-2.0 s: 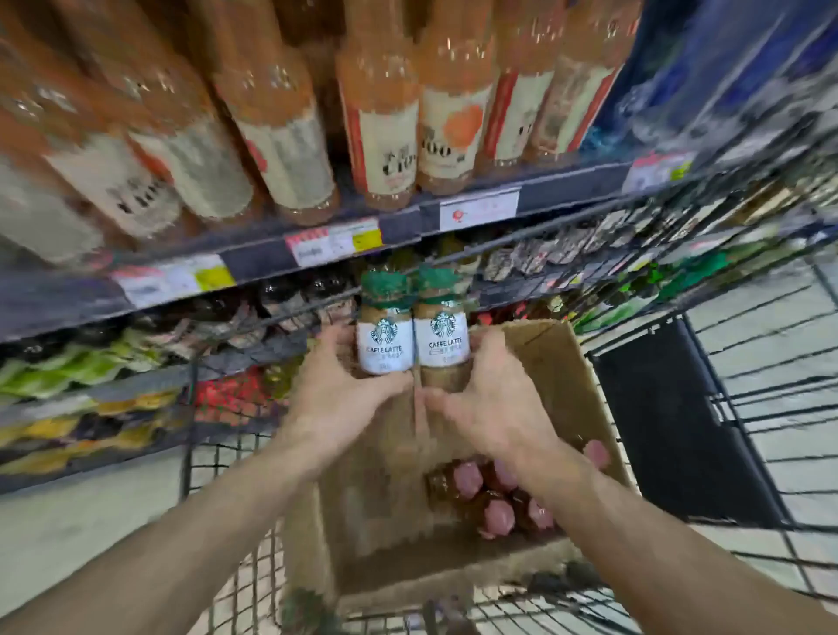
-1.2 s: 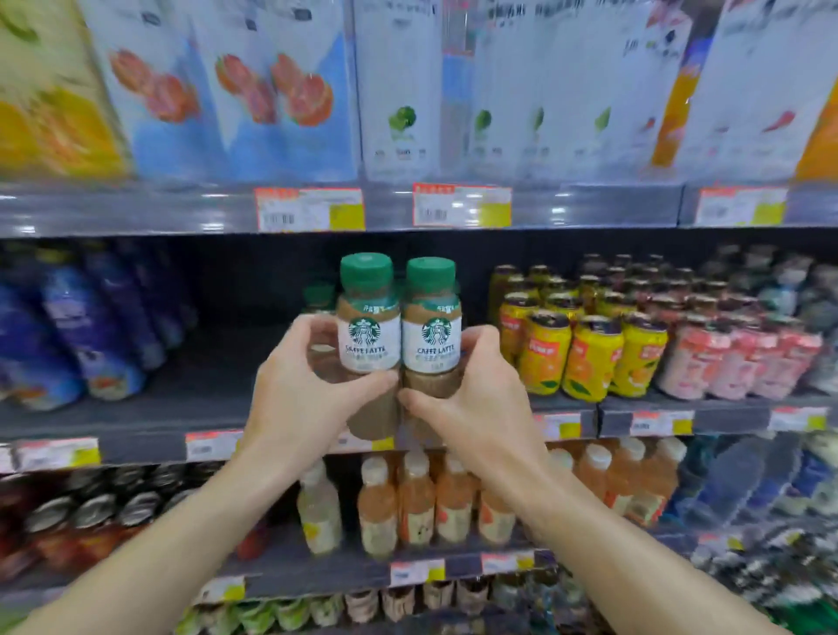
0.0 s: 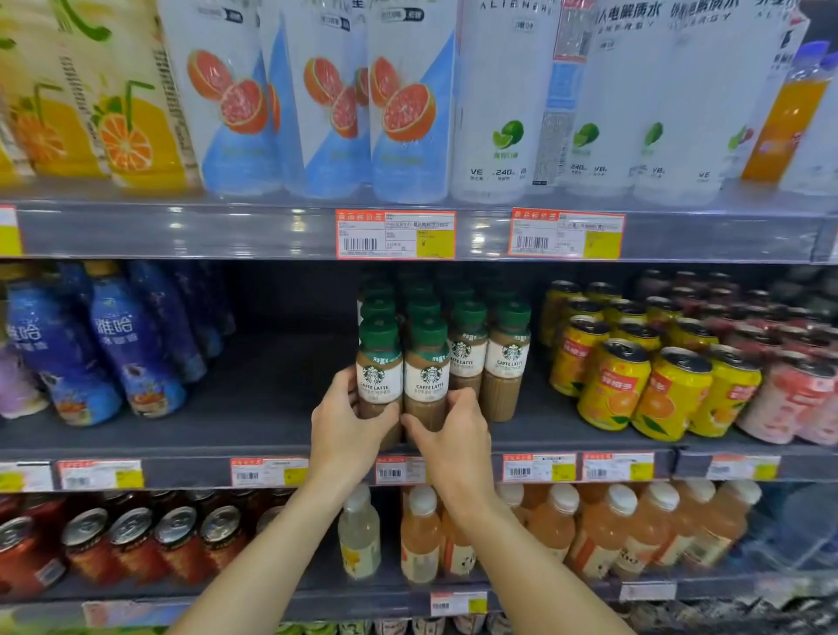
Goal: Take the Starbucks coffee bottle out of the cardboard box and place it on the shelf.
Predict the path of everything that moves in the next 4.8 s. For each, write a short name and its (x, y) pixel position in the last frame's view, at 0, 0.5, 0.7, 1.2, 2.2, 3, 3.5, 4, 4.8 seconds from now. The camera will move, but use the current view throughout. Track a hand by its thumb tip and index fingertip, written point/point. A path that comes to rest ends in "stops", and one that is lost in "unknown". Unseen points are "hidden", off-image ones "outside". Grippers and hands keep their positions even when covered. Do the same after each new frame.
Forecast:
Starbucks latte bottle with green cap: (380, 382) (381, 380) (381, 379) (399, 383) (472, 379) (473, 380) (474, 379) (479, 388) (479, 388)
Starbucks latte bottle with green cap: (427, 378) (456, 383) (486, 380) (522, 380) (519, 379) (520, 379) (518, 378) (527, 390) (527, 390)
left hand: (399, 403)/(375, 367) (400, 410)/(382, 383) (400, 409)/(378, 379) (419, 413)/(399, 383) (493, 407)/(461, 382) (485, 426)/(461, 398) (486, 427)/(464, 400) (507, 503)/(487, 444) outside
right hand: (406, 416)/(439, 398) (431, 426)/(467, 411) (461, 425)/(499, 409) (487, 429)/(545, 396) (492, 426)/(519, 386) (499, 429)/(521, 403) (496, 431)/(527, 399) (521, 494)/(566, 441) outside

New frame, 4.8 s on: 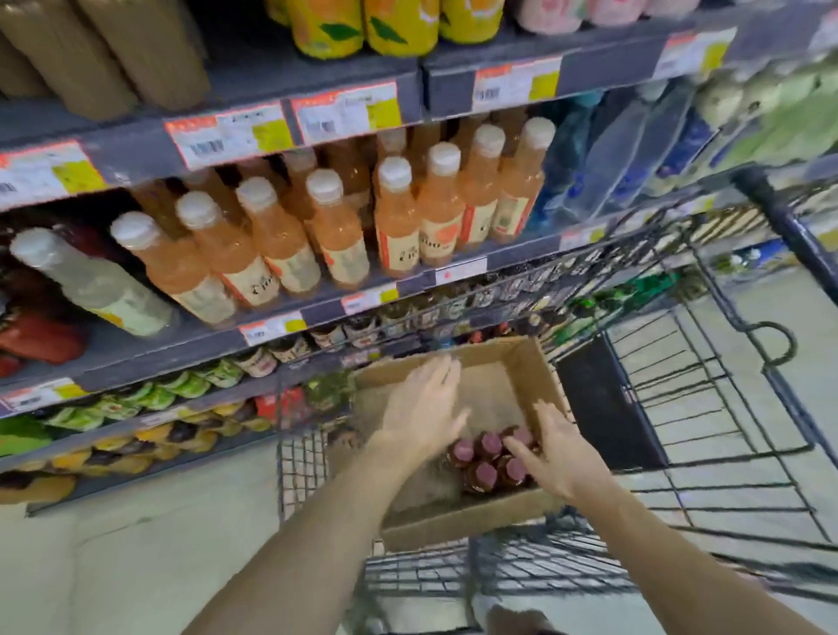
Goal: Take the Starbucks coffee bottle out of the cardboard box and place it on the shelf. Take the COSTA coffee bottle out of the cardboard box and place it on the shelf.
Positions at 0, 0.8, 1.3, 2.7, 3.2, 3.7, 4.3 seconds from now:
dark red COSTA coffee bottle: (458, 454) (460, 456) (433, 440) hidden outside outside outside
dark red COSTA coffee bottle: (488, 448) (483, 446) (463, 434) outside outside outside outside
left hand: (470, 401)/(457, 349) (463, 463)/(459, 436) (445, 452)/(435, 421) unknown
right hand: (500, 433)/(535, 400) (493, 449)/(482, 428) (463, 448)/(465, 418) outside outside outside outside

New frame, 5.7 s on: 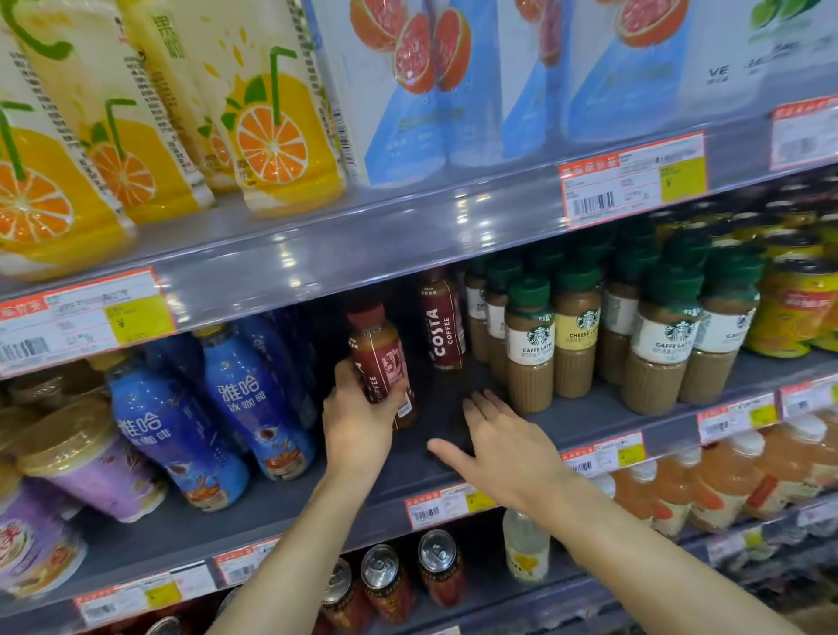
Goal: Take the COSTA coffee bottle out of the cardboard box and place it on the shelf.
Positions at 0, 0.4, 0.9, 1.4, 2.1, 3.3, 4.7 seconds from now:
dark red COSTA coffee bottle: (380, 364) (383, 339) (390, 327) (395, 330) (388, 313) stops
left hand: (403, 378)/(368, 364) (407, 361)/(372, 340) (416, 350)/(378, 331) (426, 383)/(380, 353) outside/(441, 612) outside outside
right hand: (431, 434)/(462, 390) (423, 462)/(460, 397) (427, 461)/(461, 395) (425, 457)/(468, 397) outside/(546, 631) outside outside

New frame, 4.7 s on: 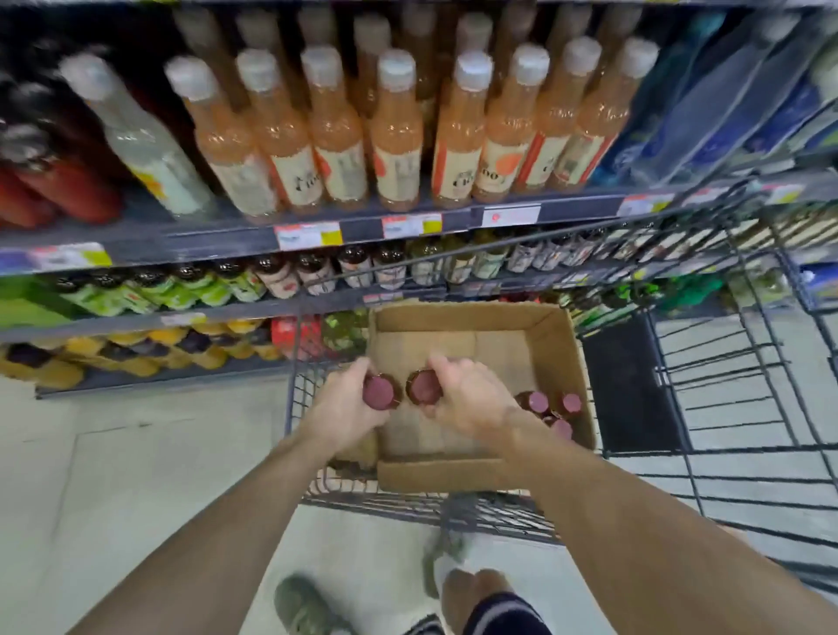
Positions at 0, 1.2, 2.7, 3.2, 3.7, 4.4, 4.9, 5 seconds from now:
dark red COSTA coffee bottle: (381, 393) hidden outside outside outside outside outside outside
dark red COSTA coffee bottle: (424, 388) outside outside outside stops

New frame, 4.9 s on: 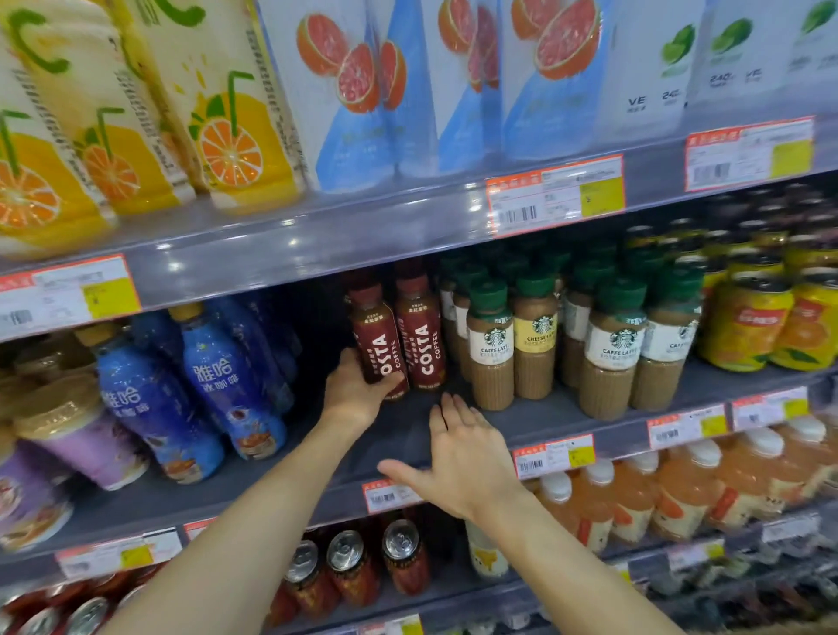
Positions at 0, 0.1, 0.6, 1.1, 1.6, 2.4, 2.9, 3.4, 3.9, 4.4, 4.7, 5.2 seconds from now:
dark red COSTA coffee bottle: (378, 342) (378, 339) (377, 312) stops
left hand: (401, 371)/(369, 354) (404, 383)/(366, 366) (371, 450)/(333, 413) outside/(516, 633) outside outside outside outside outside outside outside outside
right hand: (384, 452)/(445, 435) (384, 458)/(443, 413) (396, 498)/(442, 419) outside unknown

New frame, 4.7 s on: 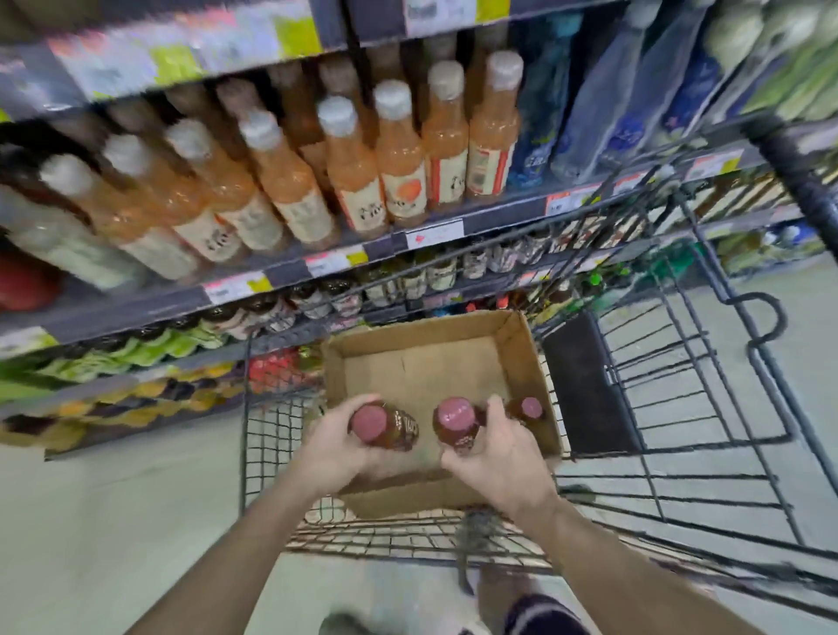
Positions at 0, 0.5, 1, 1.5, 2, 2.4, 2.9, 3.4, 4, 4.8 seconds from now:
dark red COSTA coffee bottle: (385, 427) outside outside outside outside outside outside outside outside outside
dark red COSTA coffee bottle: (457, 424) (114, 473) outside outside outside outside outside outside outside outside
left hand: (402, 469)/(390, 406) outside outside outside outside outside outside outside outside outside
right hand: (439, 446)/(474, 421) outside/(63, 483) outside outside outside outside outside outside outside outside

